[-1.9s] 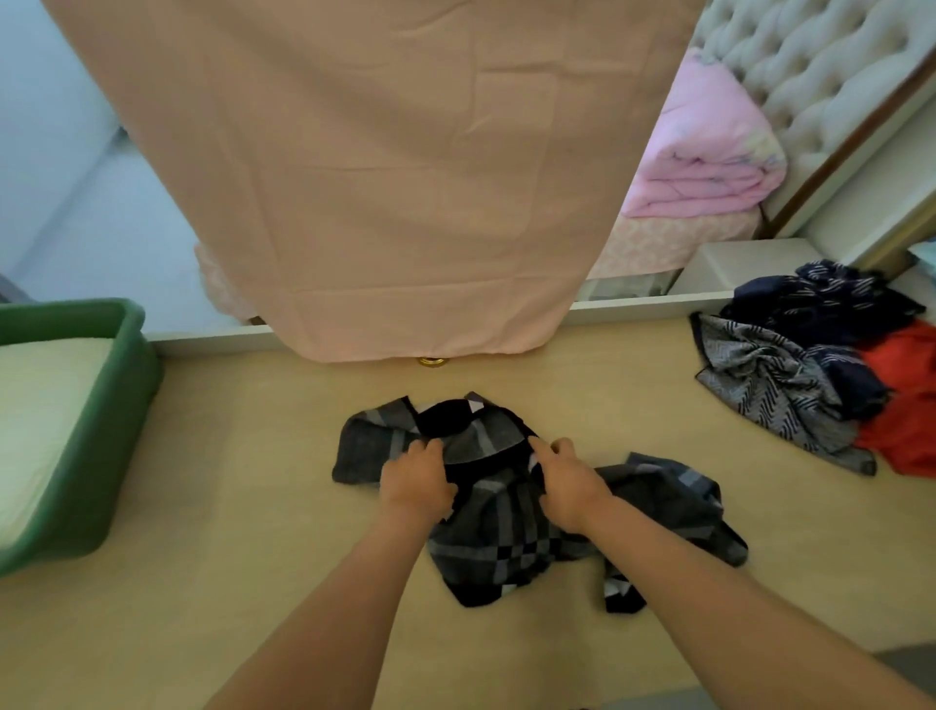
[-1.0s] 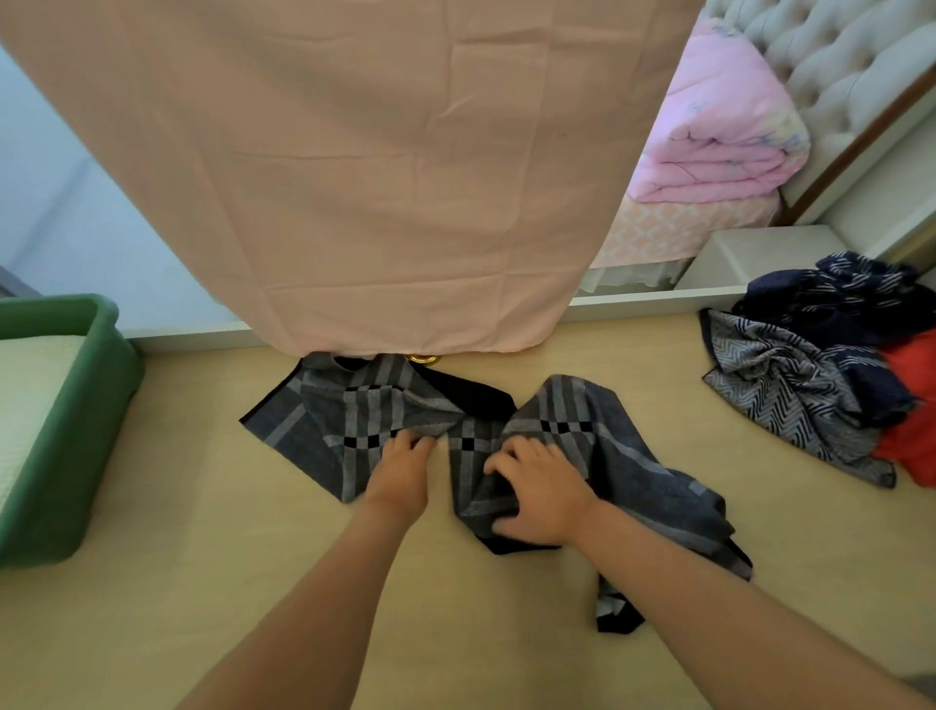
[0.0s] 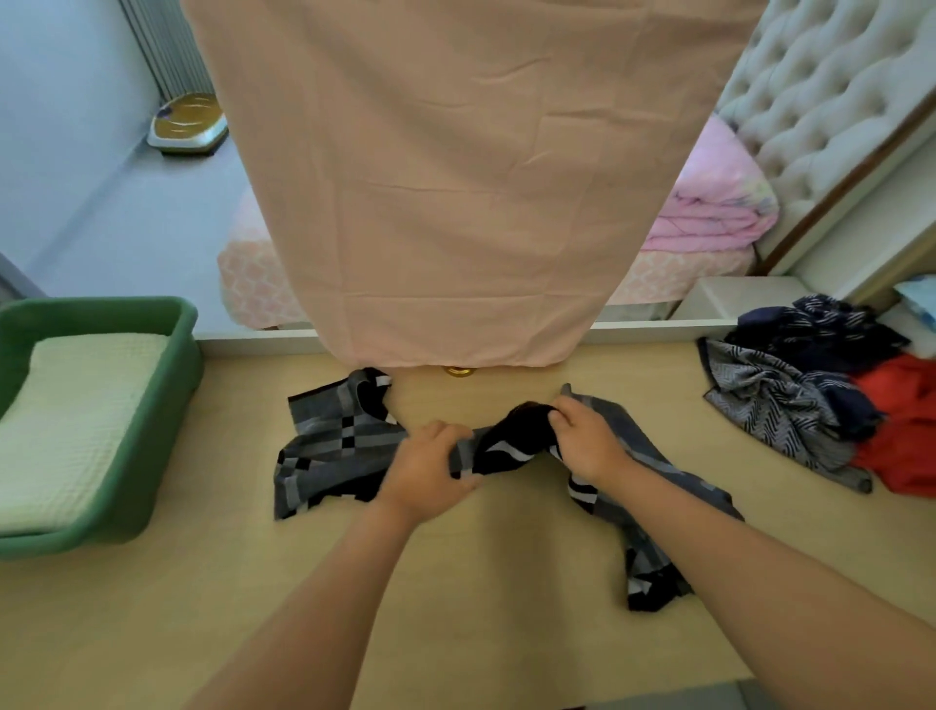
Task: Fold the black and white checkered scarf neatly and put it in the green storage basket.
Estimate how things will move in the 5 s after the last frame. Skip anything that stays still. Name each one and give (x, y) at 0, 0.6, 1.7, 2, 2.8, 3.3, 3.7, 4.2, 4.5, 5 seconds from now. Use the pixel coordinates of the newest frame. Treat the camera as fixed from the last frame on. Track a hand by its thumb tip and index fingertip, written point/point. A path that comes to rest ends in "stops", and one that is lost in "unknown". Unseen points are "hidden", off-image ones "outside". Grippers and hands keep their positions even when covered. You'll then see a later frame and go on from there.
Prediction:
black, grey and white checkered scarf: (512, 442) (512, 513) (504, 482) (507, 482) (532, 478) (546, 484) (558, 484) (608, 487) (616, 481) (571, 493)
left hand: (482, 473)/(473, 434) (481, 536)/(475, 535) (580, 479)/(586, 468) (584, 503)/(600, 498) (614, 483)/(615, 479) (641, 488)/(624, 449) (661, 537)/(628, 455) (607, 480)/(597, 448) (469, 488)/(458, 474) (403, 541)/(415, 543)
right hand: (553, 410)/(548, 430) (560, 532)/(565, 547) (623, 502)/(627, 461) (663, 540)/(697, 457) (681, 485)/(706, 498) (708, 470)/(694, 429) (670, 523)/(667, 449) (646, 493)/(635, 440) (552, 508)/(526, 473) (448, 512)/(453, 518)

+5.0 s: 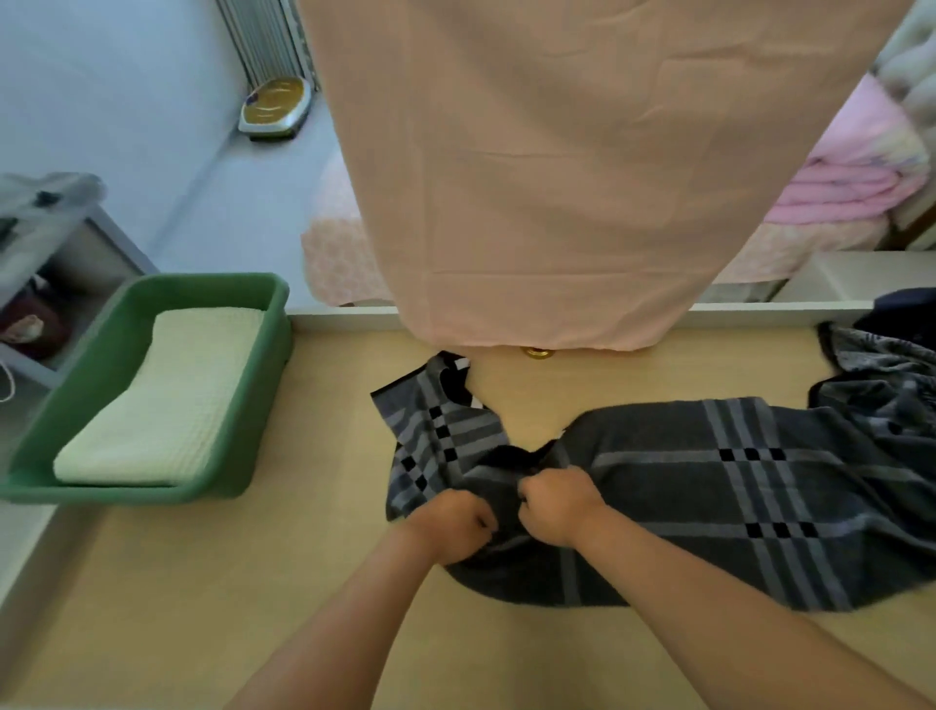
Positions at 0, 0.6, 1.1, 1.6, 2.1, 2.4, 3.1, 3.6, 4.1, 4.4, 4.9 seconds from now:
black, grey and white checkered scarf: (665, 490) (607, 497) (590, 474) (598, 480) (544, 484) (521, 489) (630, 502) (708, 498) (709, 510) (698, 505) (677, 503)
left hand: (482, 523)/(493, 526) (382, 465)/(384, 472) (365, 423)/(363, 401) (427, 548)/(430, 447) (309, 524)/(303, 488) (249, 561)/(261, 549) (396, 440)/(407, 418) (508, 570)/(513, 529) (467, 552)/(459, 556) (463, 486)/(475, 487) (471, 450)/(478, 426)
right hand: (528, 498)/(532, 505) (487, 446)/(494, 456) (490, 411)/(482, 375) (496, 516)/(505, 432) (365, 529)/(356, 478) (367, 533)/(373, 479) (491, 416)/(485, 426) (659, 519)/(666, 482) (625, 522)/(613, 499) (569, 478)/(562, 457) (582, 429)/(584, 434)

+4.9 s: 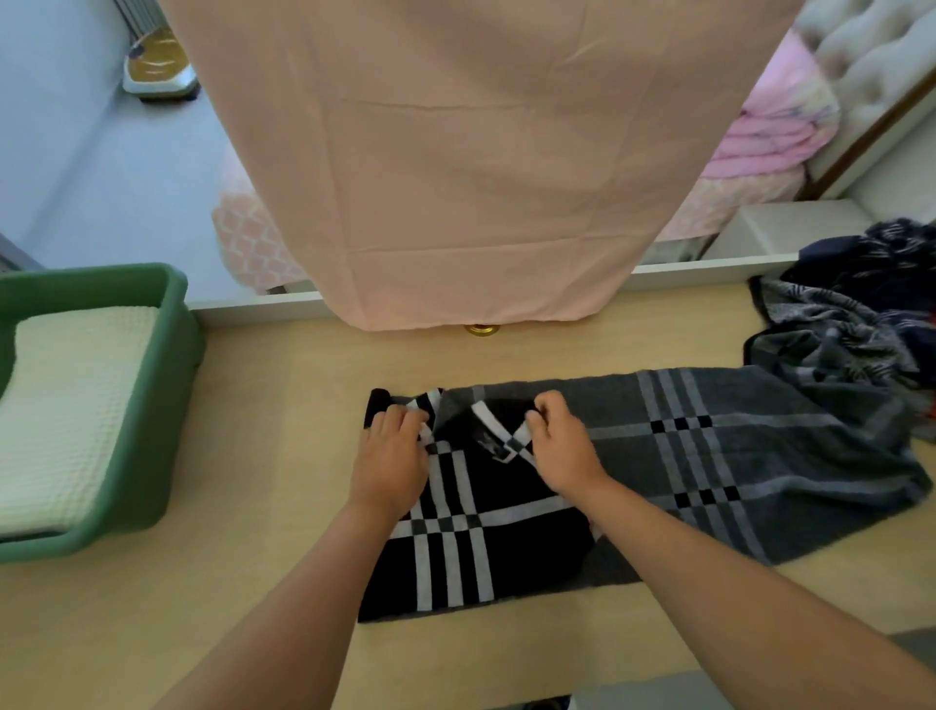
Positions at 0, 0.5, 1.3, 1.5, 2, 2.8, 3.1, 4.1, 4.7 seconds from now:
black, grey and white checkered scarf: (629, 476) (640, 475) (653, 479) (649, 480) (662, 483) (662, 475) (664, 468) (618, 457) (600, 463)
left hand: (417, 444)/(422, 417) (492, 456)/(475, 405) (593, 529)/(569, 478) (606, 593)/(581, 506) (591, 540)/(586, 507) (524, 447)/(514, 403) (495, 425)/(492, 396) (384, 376)/(371, 364) (413, 443)/(386, 400)
right hand: (531, 410)/(533, 415) (630, 419)/(625, 424) (642, 457)/(639, 455) (644, 487)/(648, 468) (688, 480)/(688, 488) (643, 393)/(649, 382) (643, 381)/(645, 365) (488, 431)/(481, 394) (483, 442)/(503, 395)

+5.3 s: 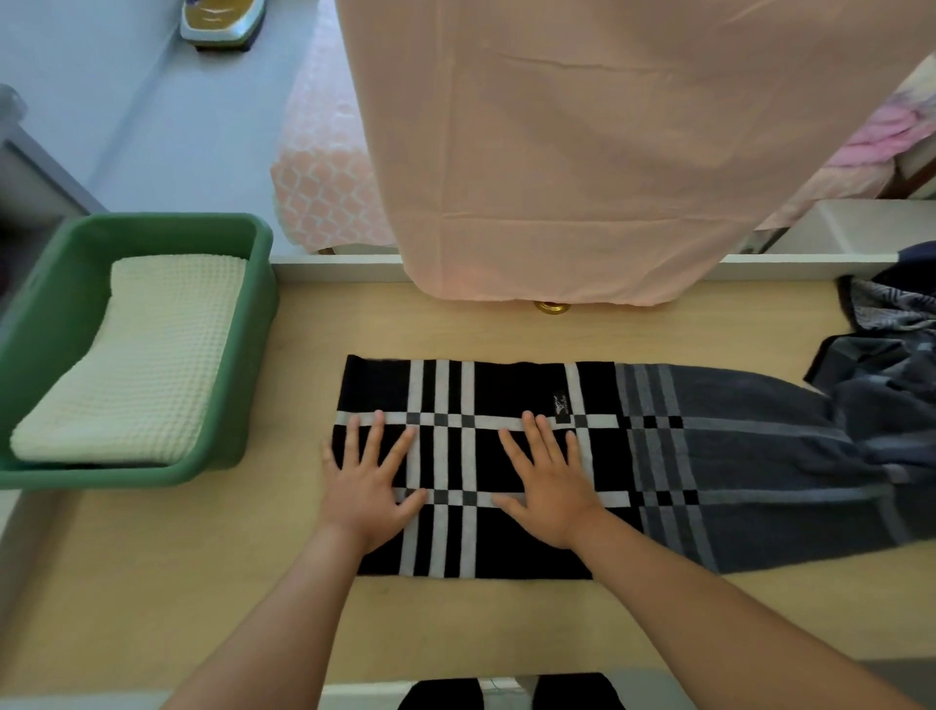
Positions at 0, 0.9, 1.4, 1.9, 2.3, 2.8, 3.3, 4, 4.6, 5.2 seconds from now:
black, grey and white checkered scarf: (629, 468) (572, 482) (663, 470) (710, 458) (707, 452) (723, 446) (773, 439) (739, 451) (819, 446) (722, 474)
left hand: (425, 486)/(408, 426) (616, 419)/(608, 403) (902, 455)/outside (877, 407)/(848, 423) (853, 400)/(846, 366) (881, 421)/(866, 420) outside (926, 467)/(931, 467) outside (863, 386)/(889, 384)
right hand: (495, 491)/(506, 426) (708, 452)/(704, 420) outside outside/(898, 454) outside/(929, 411) outside/(921, 408) outside outside outside (933, 377)/(920, 376)

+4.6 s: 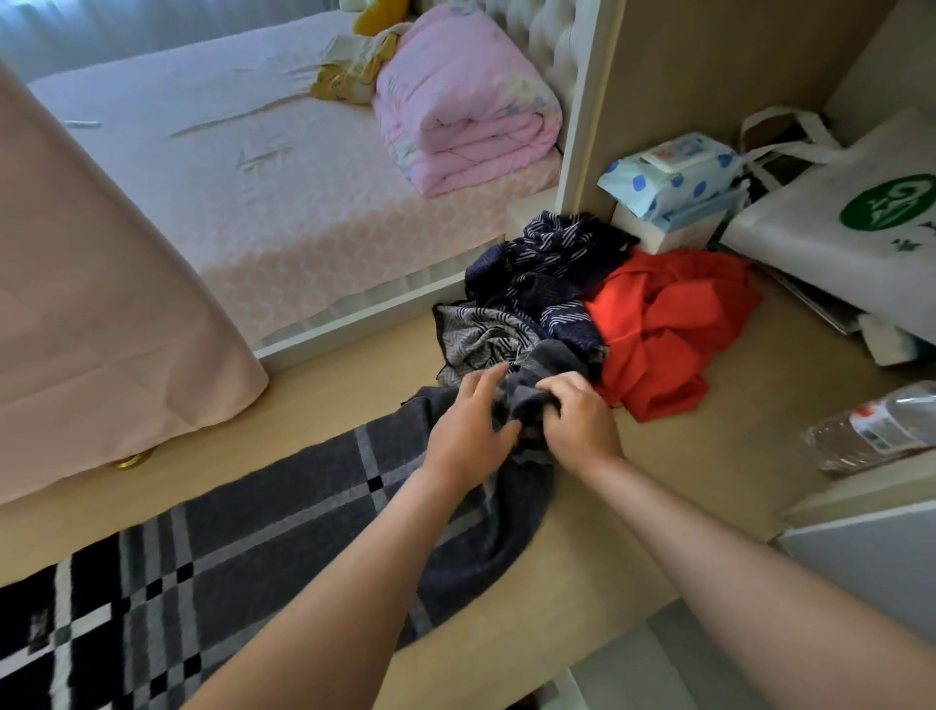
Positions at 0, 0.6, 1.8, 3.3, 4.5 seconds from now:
black, grey and white checkered scarf: (271, 564) (96, 680) (78, 708) outside (91, 688)
left hand: (517, 421)/(507, 365) (274, 489)/(280, 483) (48, 666)/(35, 606) (151, 626)/(174, 566) (25, 573)/(50, 538)
right hand: (553, 407)/(537, 391) (370, 438)/(363, 439) (287, 635)/(252, 622) (305, 570)/(282, 516) (277, 469)/(294, 470)

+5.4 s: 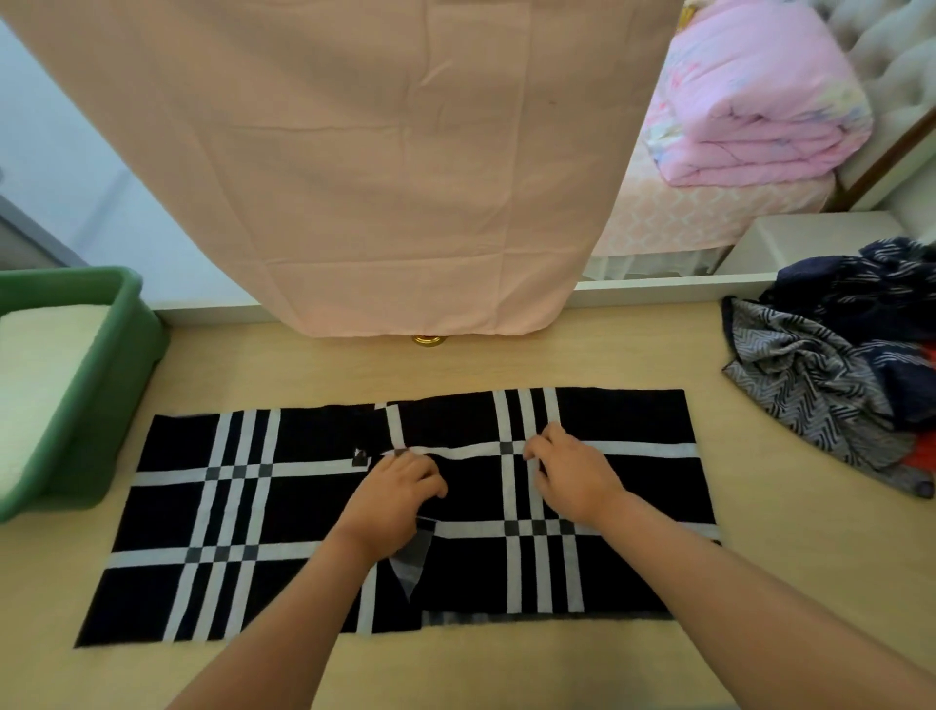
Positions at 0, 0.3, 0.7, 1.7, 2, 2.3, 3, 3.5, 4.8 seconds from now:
black, grey and white checkered scarf: (409, 509) (420, 504) (420, 504) (378, 510) (383, 510) (388, 510) (406, 508) stops
left hand: (404, 514)/(439, 500) (388, 578)/(426, 537) (365, 573)/(361, 567) (514, 595)/(521, 563) (604, 619)/(611, 580) (590, 577)/(596, 585) (454, 466)/(455, 449) (372, 419)/(366, 404) (591, 477)/(579, 425)
right hand: (538, 465)/(526, 452) (494, 575)/(487, 544) (513, 586)/(487, 545) (653, 612)/(643, 570) (623, 616)/(626, 567) (651, 603)/(641, 565) (578, 499)/(570, 498) (474, 438)/(465, 402) (669, 467)/(677, 423)

